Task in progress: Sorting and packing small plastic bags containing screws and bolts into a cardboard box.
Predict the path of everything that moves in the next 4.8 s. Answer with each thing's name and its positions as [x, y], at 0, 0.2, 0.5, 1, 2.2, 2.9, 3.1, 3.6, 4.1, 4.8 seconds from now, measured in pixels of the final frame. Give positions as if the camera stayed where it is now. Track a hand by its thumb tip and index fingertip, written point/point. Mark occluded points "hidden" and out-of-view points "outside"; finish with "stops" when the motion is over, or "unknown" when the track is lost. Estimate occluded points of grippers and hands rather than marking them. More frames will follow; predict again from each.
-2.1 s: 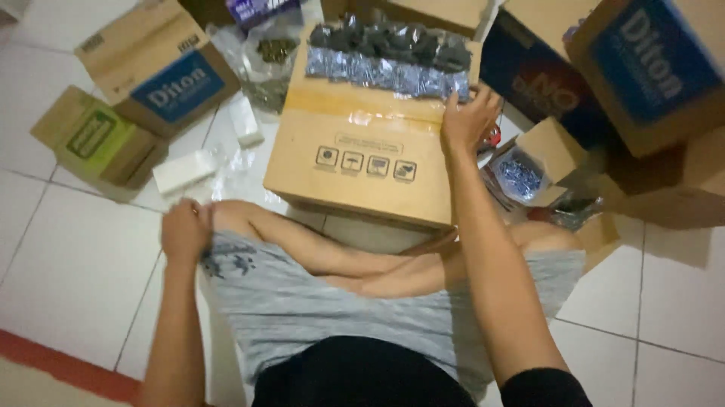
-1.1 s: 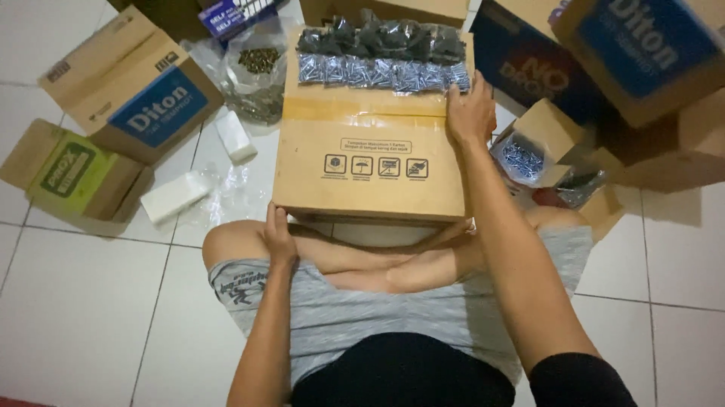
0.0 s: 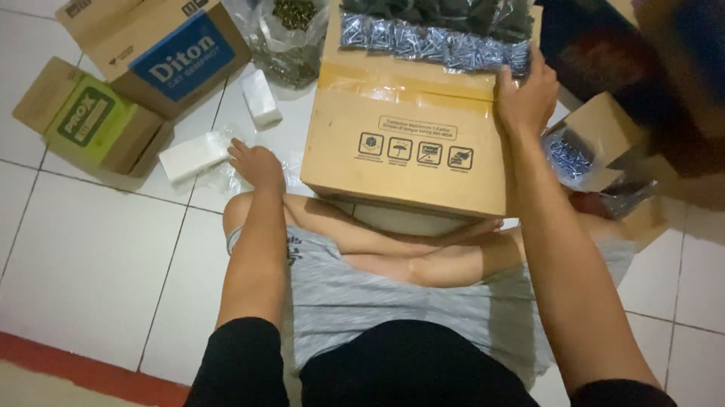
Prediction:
small clear plastic bag: [232, 167] [238, 166] [241, 150] [425, 153] [425, 155] [439, 136] [442, 131] [429, 132] [425, 129] [422, 130]
left hand: [262, 156]/[258, 158] [266, 152]/[263, 154] [252, 150]/[260, 152] [417, 158]/[422, 139] [432, 142]/[430, 137] [426, 134]/[429, 122] [430, 135]/[426, 111] [413, 119]/[408, 102] [409, 117]/[416, 105] [400, 117]/[409, 106]
right hand: [505, 70]/[533, 45] [503, 70]/[533, 48] [506, 73]/[543, 54] [418, 145]/[419, 129] [438, 135]/[437, 123] [460, 120]/[458, 122] [465, 120]/[466, 124] [440, 135]/[445, 130] [444, 136]/[444, 127] [437, 143]/[438, 138]

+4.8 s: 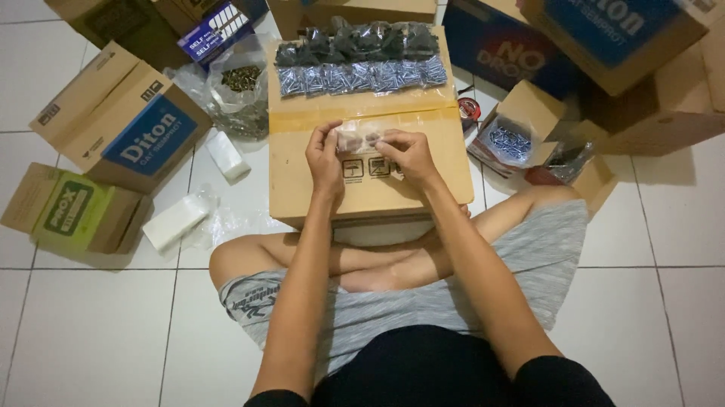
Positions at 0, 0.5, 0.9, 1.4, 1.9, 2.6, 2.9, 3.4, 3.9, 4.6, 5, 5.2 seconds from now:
small clear plastic bag: [358, 139] [361, 133] [371, 144] [374, 134] [369, 139] [370, 141] [369, 142] [371, 138] [365, 130] [365, 151] stops
small silver screw: hidden hidden hidden hidden hidden hidden [512, 135] [383, 124] [385, 114] hidden hidden hidden
left hand: [336, 132]/[342, 121] [329, 128]/[332, 118] [373, 155]/[374, 123] [360, 147]/[361, 133] [362, 147]/[360, 130] [371, 152]/[362, 131] [369, 150]/[361, 134] [370, 151]/[362, 133] [336, 123]/[333, 107] [343, 144]/[353, 134] stops
right hand: [375, 148]/[375, 143] [389, 124]/[384, 127] [371, 149]/[368, 144] [412, 125]/[398, 114] [499, 148]/[502, 140] [512, 145]/[512, 150] [511, 137]/[512, 133] [381, 130]/[388, 122] [386, 129]/[388, 123] [513, 139]/[513, 143] [508, 149]/[508, 152] [505, 146]/[509, 143]

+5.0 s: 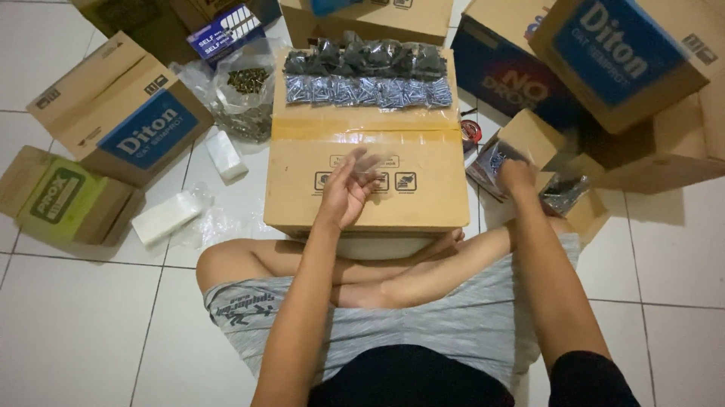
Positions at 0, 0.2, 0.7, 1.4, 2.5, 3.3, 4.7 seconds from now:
small clear plastic bag: [372, 166] [373, 166] [375, 167] [375, 165] [361, 157] [408, 153] [326, 139]
small silver screw: hidden hidden [414, 139] [392, 145] hidden hidden hidden
left hand: [349, 160]/[360, 150] [350, 160]/[360, 150] [352, 162]/[363, 151] [359, 166]/[367, 152] [350, 160]/[353, 143] [393, 156]/[393, 141] [316, 148]/[321, 134]
right hand: [506, 175]/[506, 177] [503, 172]/[507, 169] [413, 141]/[423, 132] [395, 153]/[393, 147] [500, 173]/[496, 170] [470, 131]/[481, 117] [495, 164]/[506, 162]

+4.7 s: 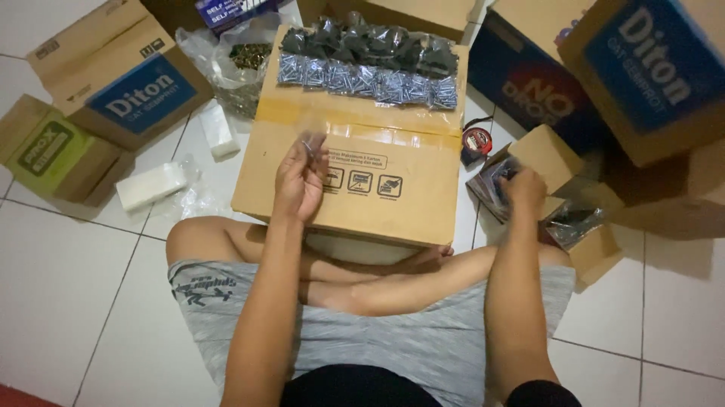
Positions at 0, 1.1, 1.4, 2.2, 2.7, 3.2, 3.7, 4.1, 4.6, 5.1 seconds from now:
small clear plastic bag: [310, 139] [383, 168] [408, 169] [351, 148] [319, 134] [324, 144] [332, 151] [354, 163] [424, 182] [419, 171]
small silver screw: hidden [460, 144] [423, 154] hidden hidden hidden hidden hidden hidden hidden
small silver screw: hidden hidden hidden hidden hidden hidden hidden [512, 164] [448, 164] [439, 155]
left hand: [298, 147]/[306, 133] [371, 163]/[373, 147] [390, 171]/[393, 156] [340, 147]/[346, 132] [304, 144]/[308, 128] [310, 148]/[314, 136] [319, 152]/[320, 139] [339, 158]/[339, 143] [404, 180]/[408, 167] [401, 178]/[407, 166]
right hand: [504, 181]/[516, 181] [464, 150]/[476, 139] [434, 162]/[426, 152] [519, 135]/[518, 134] [512, 175]/[505, 176] [510, 175]/[506, 178] [501, 186]/[503, 183] [514, 168]/[518, 160] [460, 164]/[457, 158] [447, 162]/[441, 158]

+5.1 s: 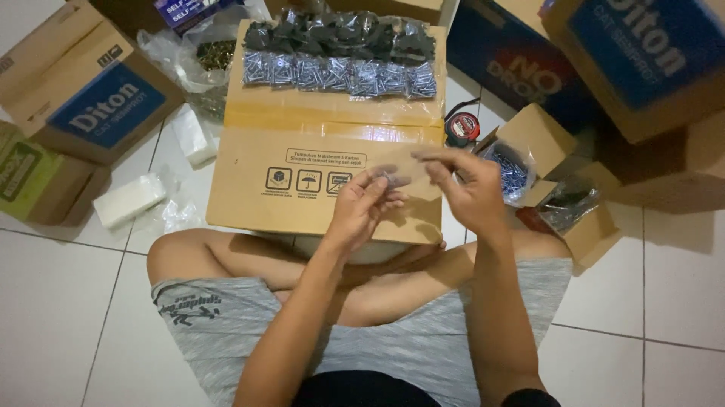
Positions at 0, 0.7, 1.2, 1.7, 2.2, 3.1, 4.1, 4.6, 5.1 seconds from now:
small clear plastic bag: [399, 172] [298, 157] [305, 155] [308, 155] [317, 161] [386, 181] [319, 160] [325, 162] [353, 176]
left hand: [382, 179]/[388, 166] [286, 161]/[288, 145] [293, 162]/[296, 146] [296, 162]/[299, 147] [305, 164]/[307, 148] [375, 187]/[381, 179] [304, 163]/[310, 152] [314, 168]/[319, 154] [347, 175]/[347, 159]
right hand: [425, 164]/[418, 159] [487, 169]/[484, 163] [494, 167]/[493, 166] [494, 167]/[499, 164] [504, 159]/[508, 155] [405, 165]/[399, 169] [493, 171]/[493, 159] [487, 168]/[494, 159] [487, 138]/[506, 131]

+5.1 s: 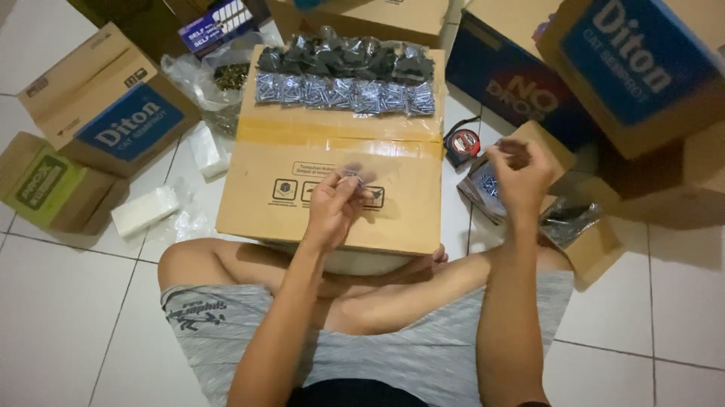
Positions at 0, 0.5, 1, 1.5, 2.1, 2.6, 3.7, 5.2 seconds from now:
small clear plastic bag: [360, 181] [386, 184] [381, 181] [333, 169] [338, 170] [359, 187] [378, 187] [338, 168]
small silver screw: [489, 149] [408, 174] hidden hidden hidden hidden hidden hidden
small silver screw: hidden hidden hidden hidden hidden [514, 155] [393, 170] hidden
left hand: [354, 179]/[355, 165] [373, 188]/[374, 173] [364, 182]/[366, 175] [322, 174]/[326, 168] [328, 174]/[329, 170] [349, 185]/[348, 166] [364, 196]/[370, 182] [332, 171]/[335, 159]
right hand: [486, 149]/[504, 143] [418, 179]/[413, 184] [423, 181]/[414, 175] [491, 189]/[492, 182] [497, 181]/[497, 181] [515, 161]/[522, 160] [395, 178]/[390, 181] [504, 181]/[500, 182]

